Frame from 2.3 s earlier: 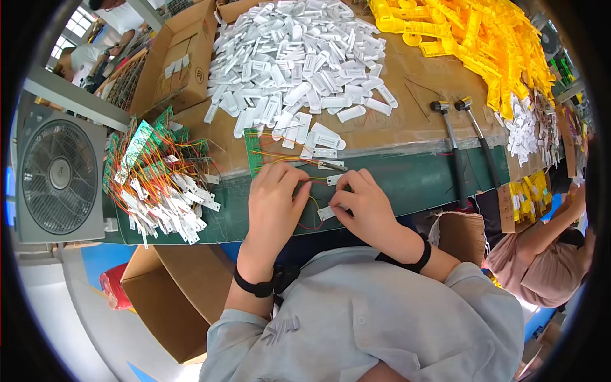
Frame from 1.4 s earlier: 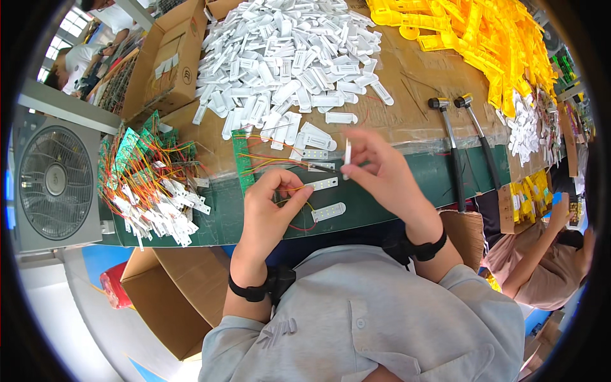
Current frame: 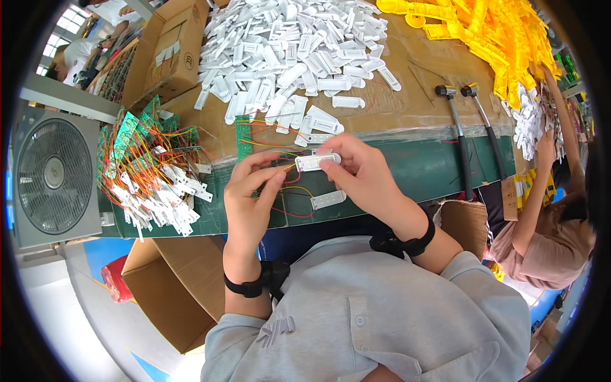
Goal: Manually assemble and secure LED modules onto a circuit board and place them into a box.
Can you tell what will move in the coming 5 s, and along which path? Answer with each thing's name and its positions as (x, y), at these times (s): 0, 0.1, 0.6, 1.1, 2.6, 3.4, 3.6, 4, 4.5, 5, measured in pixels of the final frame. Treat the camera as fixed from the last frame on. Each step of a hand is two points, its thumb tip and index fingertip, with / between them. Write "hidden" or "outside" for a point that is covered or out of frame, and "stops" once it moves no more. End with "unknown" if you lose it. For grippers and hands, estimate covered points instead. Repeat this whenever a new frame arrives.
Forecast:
white plastic LED cover: (319, 161) (316, 184) (331, 174) stops
white plastic LED cover: (328, 127) (328, 127) (328, 127) (328, 127) (317, 149) (321, 169) (322, 166) (326, 160) stops
white plastic LED cover: (323, 117) (323, 117) (323, 117) (323, 117) (323, 117) (323, 117) (323, 117) (326, 113) (319, 141) (317, 133)
left hand: (286, 177)/(285, 169) (287, 175)/(292, 165) (308, 168)/(302, 158) (290, 148)/(287, 149) (290, 164)/(281, 158) (300, 155)/(297, 146) (302, 154)/(299, 147) (299, 137)/(293, 134) (303, 147)/(285, 155) (297, 152)/(290, 148)
right hand: (324, 160)/(323, 160) (321, 186)/(319, 181) (335, 177)/(341, 171) (340, 147)/(346, 133) (323, 152)/(320, 143) (326, 170)/(325, 164) (330, 165)/(329, 159) (336, 132)/(344, 118) (331, 153)/(324, 134) (321, 137)/(323, 131)

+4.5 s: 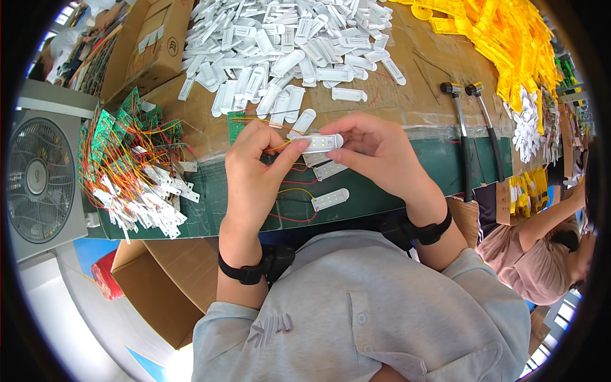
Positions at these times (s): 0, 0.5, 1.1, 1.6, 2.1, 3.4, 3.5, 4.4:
white plastic LED cover: (323, 143) (318, 133) (314, 159) (324, 143) (336, 141) stops
white plastic LED cover: (303, 122) (303, 122) (303, 122) (303, 122) (315, 123) (291, 132) (292, 132) (335, 110)
left hand: (300, 145)/(280, 153) (293, 150)/(285, 146) (296, 135)/(294, 125) (273, 119)/(268, 120) (297, 137)/(280, 142) (260, 137)/(253, 138) (262, 140)/(256, 141) (244, 150)/(239, 134)
right hand: (331, 152)/(324, 131) (320, 134)/(323, 128) (323, 161)/(317, 153) (333, 135)/(330, 127) (325, 137)/(331, 121) (300, 137)/(301, 123) (299, 139)/(297, 126) (340, 111)/(336, 104)

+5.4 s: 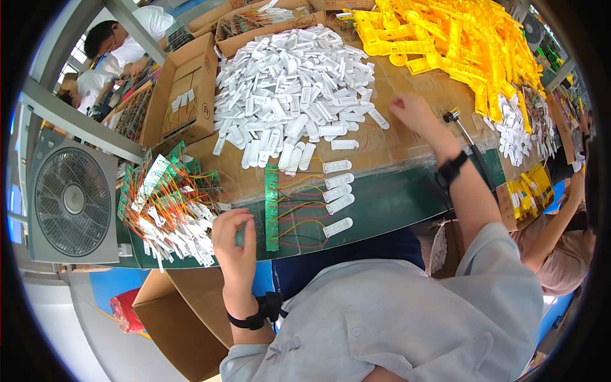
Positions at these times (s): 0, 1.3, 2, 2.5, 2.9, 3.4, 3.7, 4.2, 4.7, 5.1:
left hand: (249, 223)/(248, 217) (263, 236)/(262, 231) (261, 238)/(262, 235) (254, 236)/(255, 237) (251, 235)/(252, 236) (249, 235)/(250, 231) (253, 233)/(250, 226) (258, 234)/(253, 226) (268, 236)/(260, 229) (271, 235)/(263, 228)
right hand: (391, 107)/(393, 105) (307, 127)/(294, 120) (333, 106)/(324, 97) (365, 83)/(350, 79) (385, 90)/(382, 87) (383, 91)/(379, 91) (387, 93)/(383, 91) (384, 94)/(382, 92) (378, 97)/(377, 97) (380, 91)/(378, 91)

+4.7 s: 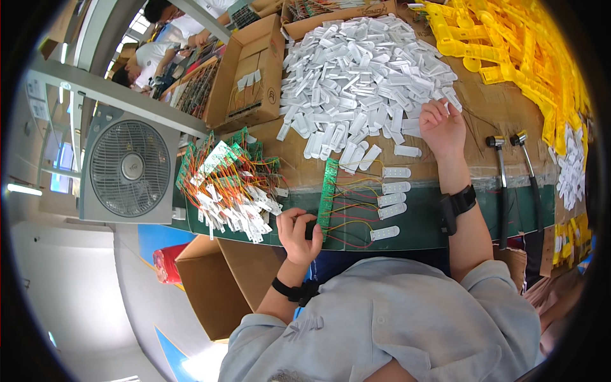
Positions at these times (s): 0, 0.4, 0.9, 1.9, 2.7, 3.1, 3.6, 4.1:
right hand: (448, 103)/(446, 102) (450, 97)/(448, 98) (392, 142)/(389, 138) (340, 140)/(325, 128) (400, 124)/(391, 109) (443, 169)/(436, 157) (471, 208)/(467, 198) (470, 212)/(466, 202)

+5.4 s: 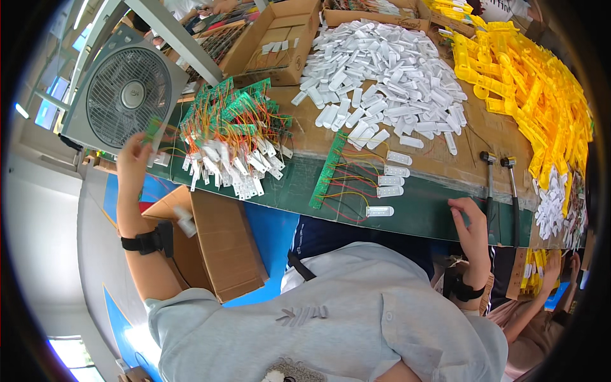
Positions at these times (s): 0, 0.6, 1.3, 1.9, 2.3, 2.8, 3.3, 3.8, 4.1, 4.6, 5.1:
green circuit board with wired LED modules: (328, 169) (328, 169) (328, 169) (328, 169) (328, 165) (296, 167) stops
green circuit board with wired LED modules: (150, 134) (153, 157) (412, 194) (416, 191) (421, 194) (415, 194) (377, 188) (388, 189) (425, 181) (367, 177) (358, 178)
left hand: (146, 147)/(144, 138) (141, 134)/(142, 121) (408, 175)/(410, 167) (413, 180)/(411, 172) (329, 169)/(317, 169) (294, 165)/(288, 170) (351, 186)/(345, 192) (387, 187)/(385, 186) (423, 176)/(421, 173) (359, 170)/(359, 169) (350, 175)/(354, 175)
right hand: (455, 211)/(453, 203) (446, 205)/(443, 195) (483, 201)/(467, 193) (407, 212)/(420, 200) (419, 208)/(428, 196) (415, 206)/(423, 196) (375, 199)/(386, 193) (397, 235)/(409, 223) (415, 229)/(434, 214) (418, 226)/(421, 212) (416, 149)/(421, 140)

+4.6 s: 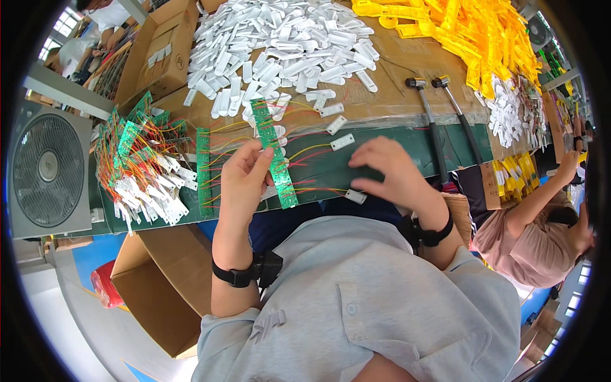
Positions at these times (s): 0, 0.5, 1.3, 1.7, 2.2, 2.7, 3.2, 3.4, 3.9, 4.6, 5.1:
green circuit board with wired LED modules: (274, 153) (262, 159) (252, 151) stops
white plastic LED cover: (320, 95) (323, 95) (368, 144) (350, 158) (328, 191) (317, 188) (318, 173) (308, 181) (310, 197) (324, 183) (324, 183)
white plastic LED cover: (368, 81) (368, 81) (368, 81) (368, 81) (368, 81) (368, 81) (368, 81) (368, 81) (368, 81) (369, 85) (330, 156)
left hand: (269, 148)/(270, 147) (260, 157)/(265, 155) (267, 184)/(263, 176) (302, 219)/(305, 212) (305, 192)/(290, 191) (301, 179)/(280, 193) (292, 181)/(282, 181) (292, 188)/(285, 183) (296, 185)/(293, 181) (319, 167)/(312, 158) (317, 164)/(305, 163)
right hand: (360, 181)/(357, 166) (330, 102)/(333, 90) (376, 156)/(378, 142) (359, 169)/(359, 154) (337, 203)/(332, 186) (322, 197)/(317, 185) (323, 175)/(323, 169) (312, 183)/(312, 178) (321, 196)/(320, 190) (371, 92)/(375, 84) (340, 151)/(334, 157)

